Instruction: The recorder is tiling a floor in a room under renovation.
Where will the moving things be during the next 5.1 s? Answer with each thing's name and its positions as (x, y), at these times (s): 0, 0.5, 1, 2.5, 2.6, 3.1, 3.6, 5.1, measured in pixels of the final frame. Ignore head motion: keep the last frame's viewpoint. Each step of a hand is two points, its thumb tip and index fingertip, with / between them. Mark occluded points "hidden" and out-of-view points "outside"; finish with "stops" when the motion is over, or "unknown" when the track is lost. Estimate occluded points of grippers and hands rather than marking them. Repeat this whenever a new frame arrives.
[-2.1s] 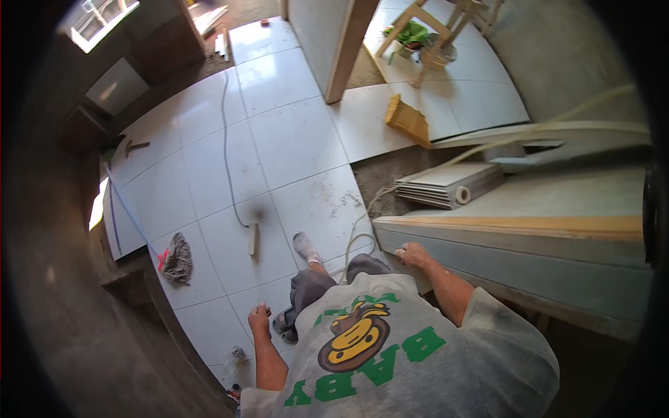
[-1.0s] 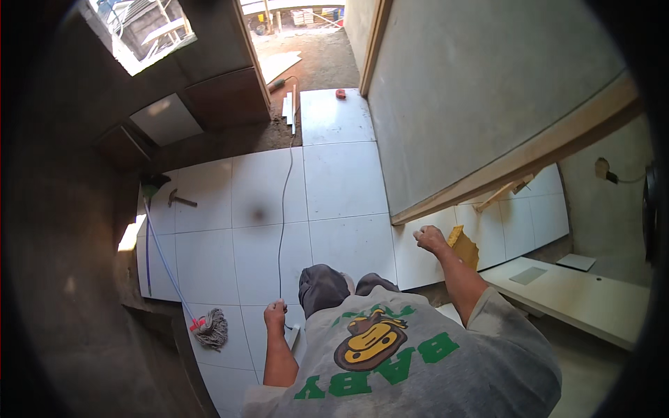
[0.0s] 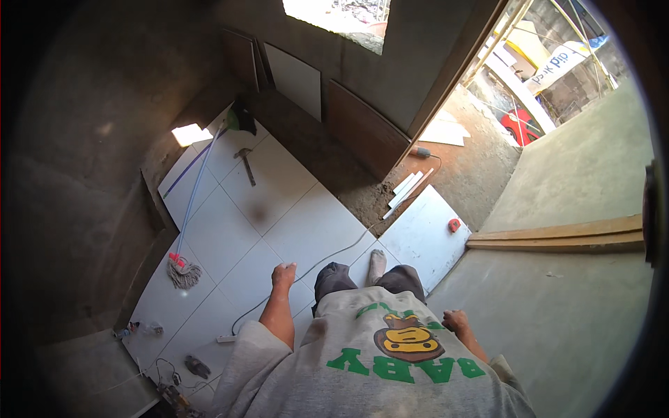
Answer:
claw hammer: (247, 165) (247, 165) (247, 165) (299, 139) (290, 128) (365, 175) hidden (197, 357)
left hand: (294, 261)/(292, 265) (317, 245)/(315, 252) (276, 179)/(272, 185) (324, 152)/(325, 160) (321, 143)/(319, 149) (347, 258)/(337, 261) (368, 351)/(370, 352) outside
right hand: (444, 317)/(444, 317) (391, 104)/(396, 104) (372, 18)/(380, 15) (331, 27)/(333, 21) (305, 52)/(308, 49) (359, 193)/(361, 189) (385, 227)/(387, 222) (197, 369)/(198, 362)

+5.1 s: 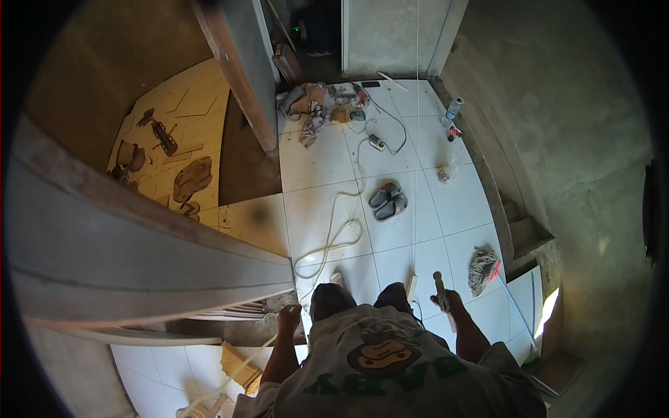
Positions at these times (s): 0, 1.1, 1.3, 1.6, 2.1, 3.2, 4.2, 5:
claw hammer: (442, 296) (344, 101) (279, 114) (209, 133) (156, 136) (234, 103) (225, 60) (212, 36)
left hand: (307, 304)/(302, 304) (266, 210)/(264, 218) (245, 183)/(241, 192) (225, 145)/(217, 145) (172, 149)/(171, 153) (159, 108)/(160, 111) (178, 55)/(178, 58) (172, 81)/(173, 82)
right hand: (436, 298)/(440, 303) (337, 106)/(340, 106) (274, 116)/(276, 121) (207, 134)/(202, 137) (158, 127)/(161, 135) (229, 102)/(237, 104) (223, 60)/(225, 62) (211, 36)/(213, 36)

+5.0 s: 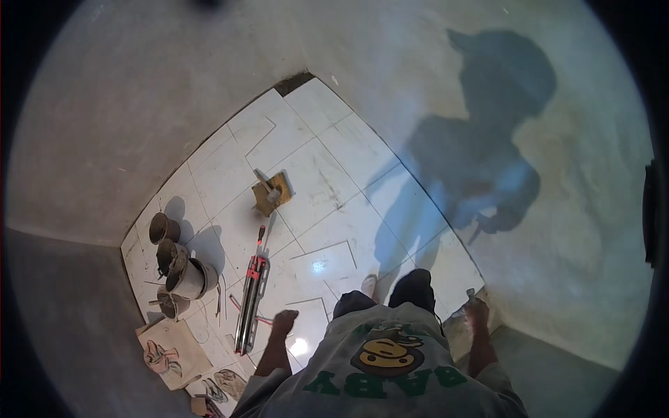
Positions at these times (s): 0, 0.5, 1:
claw hammer: (470, 300) (420, 192) (318, 55)
left hand: (294, 316)/(297, 314) (272, 232)/(275, 236) (242, 203)/(244, 205)
right hand: (466, 306)/(467, 305) (418, 196)/(423, 196) (318, 54)/(325, 54)

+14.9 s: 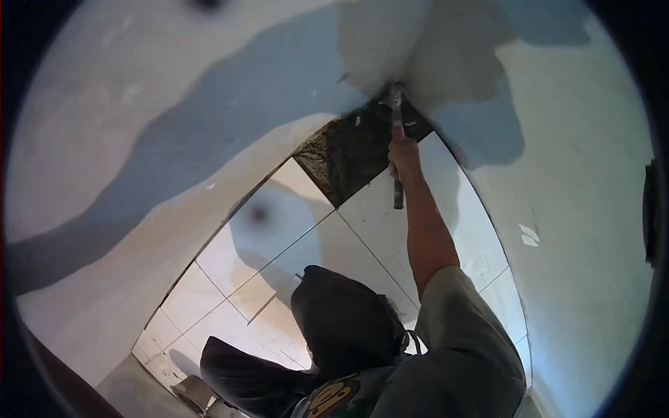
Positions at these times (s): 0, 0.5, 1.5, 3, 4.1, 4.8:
claw hammer: (397, 134) (348, 270) (368, 325) (375, 320) stops
cut rectangular white tile: (266, 293) (266, 293) (293, 307) (338, 185) (360, 143) (358, 142)
right hand: (392, 128)/(392, 153) (363, 280)/(375, 269) (377, 327)/(380, 315) (390, 178)/(383, 180) (408, 134)/(408, 152) (409, 135)/(414, 141)

